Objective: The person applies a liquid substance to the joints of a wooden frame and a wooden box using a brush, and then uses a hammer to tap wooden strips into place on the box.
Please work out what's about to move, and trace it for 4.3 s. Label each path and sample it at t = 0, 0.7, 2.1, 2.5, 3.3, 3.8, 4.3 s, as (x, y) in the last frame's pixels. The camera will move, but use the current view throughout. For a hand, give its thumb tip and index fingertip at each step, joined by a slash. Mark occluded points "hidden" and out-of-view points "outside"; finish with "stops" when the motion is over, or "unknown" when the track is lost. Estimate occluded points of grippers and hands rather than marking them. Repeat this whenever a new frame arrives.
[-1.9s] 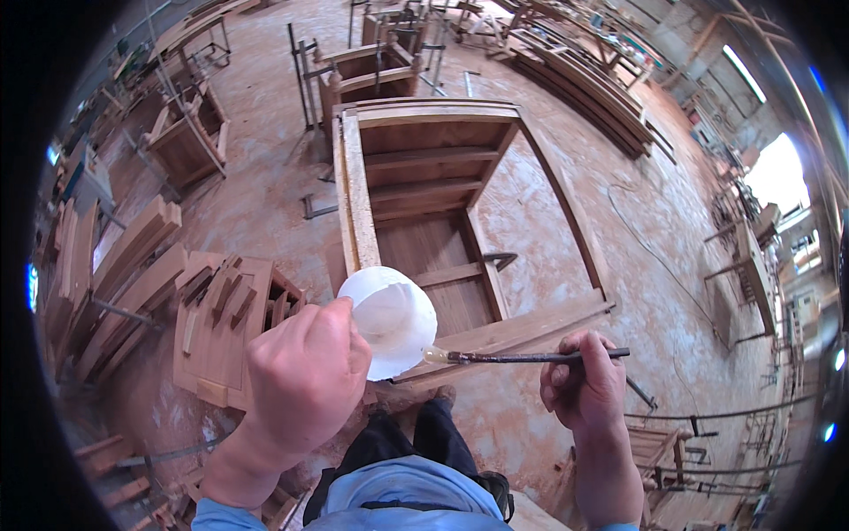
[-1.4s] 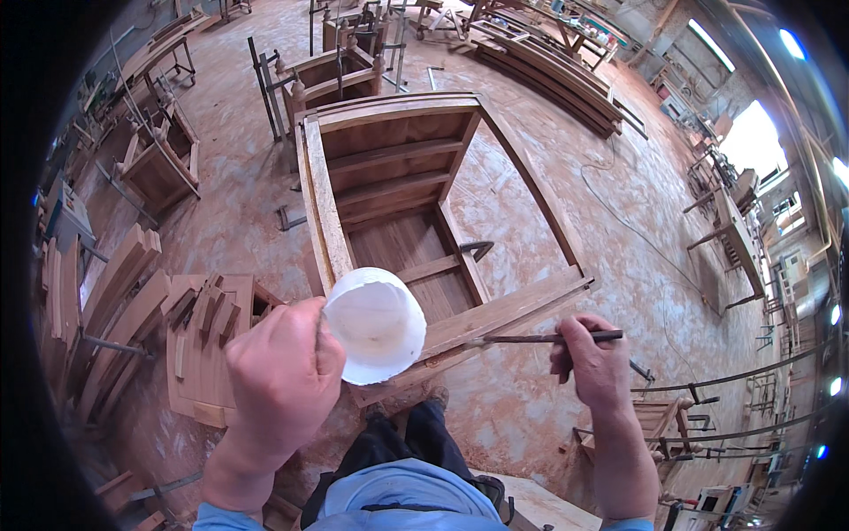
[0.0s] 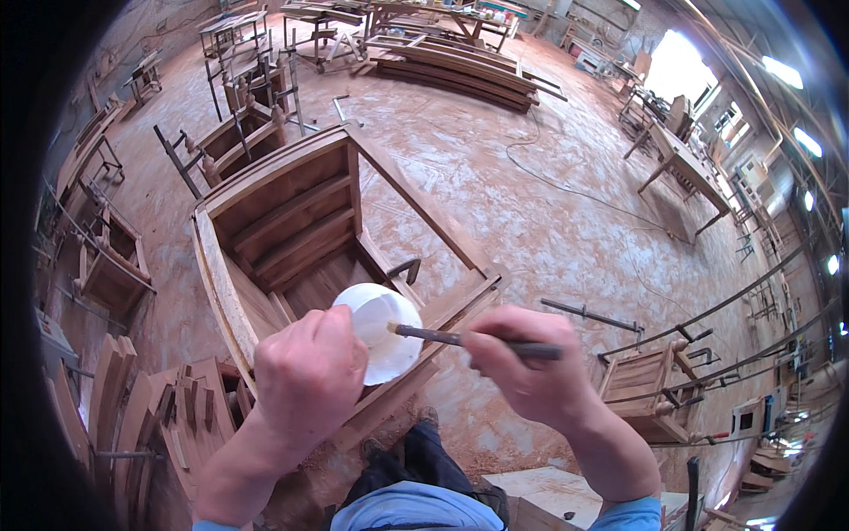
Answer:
white plastic glue cup: (378, 332) (389, 319) (462, 156) (438, 122) (326, 111) (323, 131) (320, 138)
dark-handled glue brush: (471, 341) (547, 277) (492, 130) (442, 117) (311, 108) (298, 111) (296, 108)
left hand: (344, 331)/(343, 329) (343, 311)/(345, 302) (438, 164)/(440, 159) (429, 134)/(434, 127) (328, 126)/(328, 118) (335, 144)/(332, 137) (335, 151)/(324, 145)
right hand: (466, 341)/(466, 336) (563, 257)/(556, 272) (493, 136)/(491, 134) (434, 108)/(435, 123) (296, 92)/(304, 100) (277, 101)/(286, 107) (300, 108)/(296, 111)

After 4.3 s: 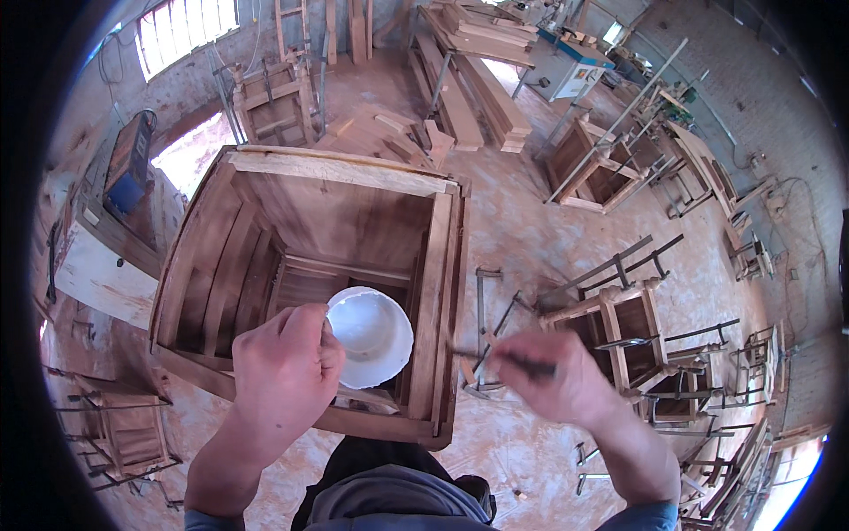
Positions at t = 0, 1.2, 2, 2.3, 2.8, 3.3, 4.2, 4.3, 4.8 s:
white plastic glue cup: (367, 337) (336, 332) (317, 422) (282, 495) (164, 502) (90, 443) hidden hidden (53, 263)
dark-handled glue brush: (501, 360) (499, 201) (546, 370) (353, 515) (162, 475) (77, 422) hidden hidden (50, 246)
black claw hammer: hidden hidden hidden (49, 269) (49, 269) (49, 269) (50, 231) (57, 205) (94, 260)
left hand: (322, 336)/(323, 317) (291, 335)/(292, 318) (264, 440)/(253, 431) (246, 500)/(233, 494) (149, 508)/(145, 503) unknown
right hand: (496, 364)/(499, 358) (493, 191)/(497, 202) (571, 358)/(563, 372) outside (137, 474)/(145, 467) (76, 334)/(82, 341) (59, 271)/(62, 269) (64, 266)/(66, 258) (100, 286)/(103, 292)

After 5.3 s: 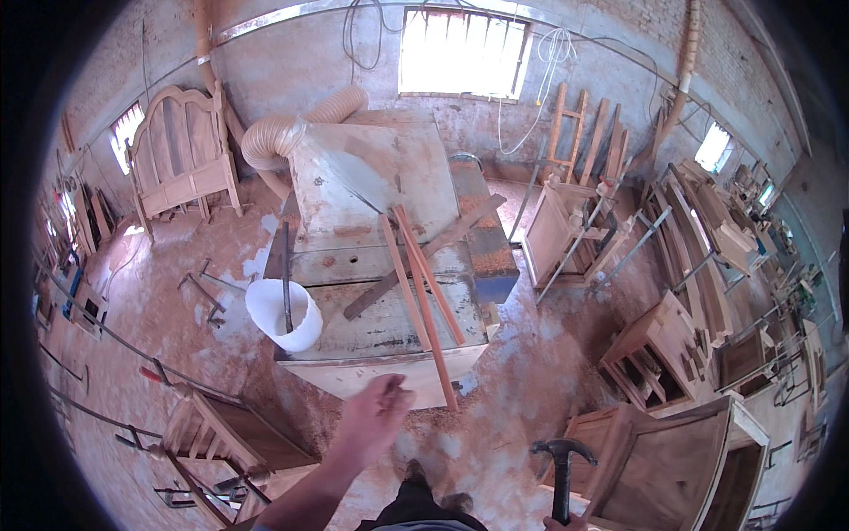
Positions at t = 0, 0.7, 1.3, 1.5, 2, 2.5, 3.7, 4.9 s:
black claw hammer: (561, 489) (585, 496) outside outside outside outside (756, 508) (768, 467)
thin wooden strip: (430, 323) (446, 302) (741, 390) (757, 411) (762, 421) stops
left hand: (399, 393)/(389, 376) (451, 351)/(453, 342) (690, 398)/(691, 394) (725, 398)/(726, 396) (739, 406)/(737, 405) stops
right hand: (549, 519)/(550, 529) outside outside outside outside outside (742, 520)/(734, 525) (764, 464)/(766, 463)

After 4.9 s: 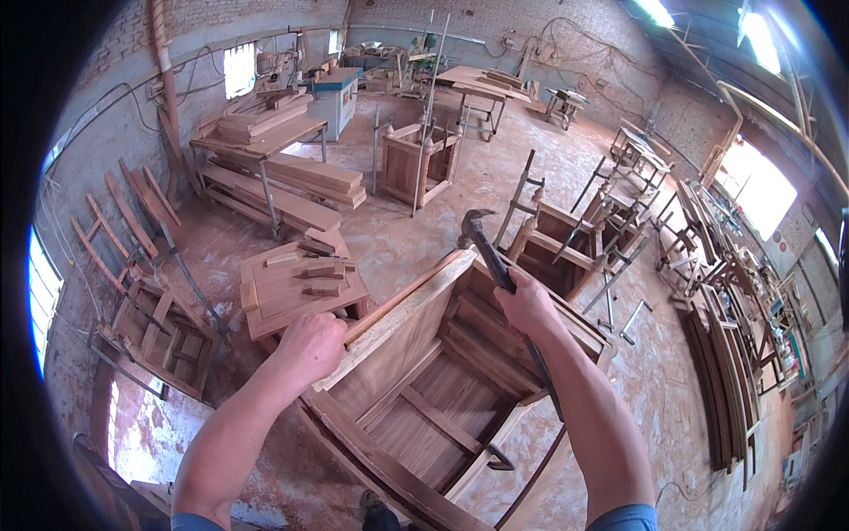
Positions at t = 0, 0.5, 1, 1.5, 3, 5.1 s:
black claw hammer: (511, 292) (516, 283) (496, 297) (473, 328) (441, 355) hidden
thin wooden strip: (398, 297) (400, 296) (389, 307) (385, 312) (375, 303) (375, 303)
left hand: (333, 340)/(332, 338) (337, 341)/(335, 343) (343, 344)/(339, 342) (348, 346)/(327, 338) outside unknown
right hand: (500, 288)/(505, 275) (506, 286)/(508, 273) (493, 312)/(502, 290) (475, 349)/(484, 313) (442, 369)/(445, 334) unknown

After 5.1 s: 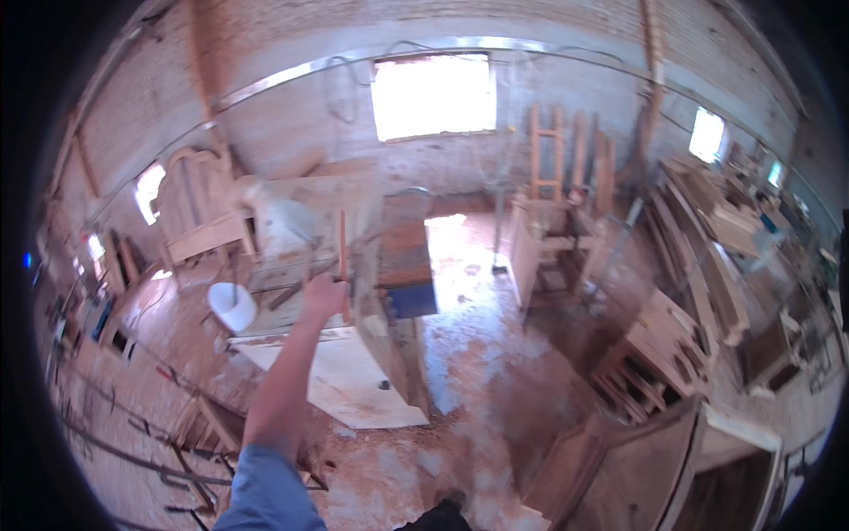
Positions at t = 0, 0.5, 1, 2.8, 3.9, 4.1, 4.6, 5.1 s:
thin wooden strip: (342, 263) (659, 447) (675, 491) hidden (676, 496) stops
left hand: (344, 289)/(340, 288) (610, 490)/(620, 472) (642, 527)/(647, 504) (339, 303)/(344, 304) unknown

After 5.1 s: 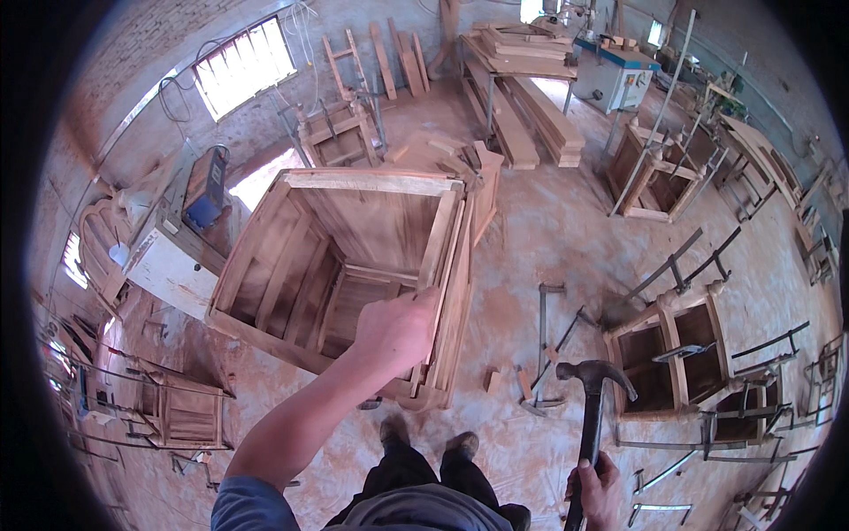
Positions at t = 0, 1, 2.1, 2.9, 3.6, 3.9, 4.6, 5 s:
black claw hammer: (590, 438) (573, 417) (450, 485) (381, 455) (201, 350) (132, 264) (143, 229) (142, 230)
thin wooden strip: (244, 239) (244, 239) (261, 252) hidden hidden hidden hidden hidden
thin wooden strip: (444, 276) (443, 269) (404, 278) hidden hidden hidden hidden hidden
left hand: (429, 322)/(427, 295) (437, 323)/(440, 283) (247, 260)/(244, 260) (204, 254)/(209, 254) (219, 427)/(221, 429) (170, 388)/(173, 389) (108, 272)/(110, 276) (116, 257)/(119, 259)
right hand: (584, 461)/(578, 466) (573, 446)/(567, 460) (454, 526)/outside (399, 491)/(418, 487) (229, 380)/(242, 372) (154, 295)/(160, 294) (152, 241)/(161, 239) (145, 242)/(149, 238)

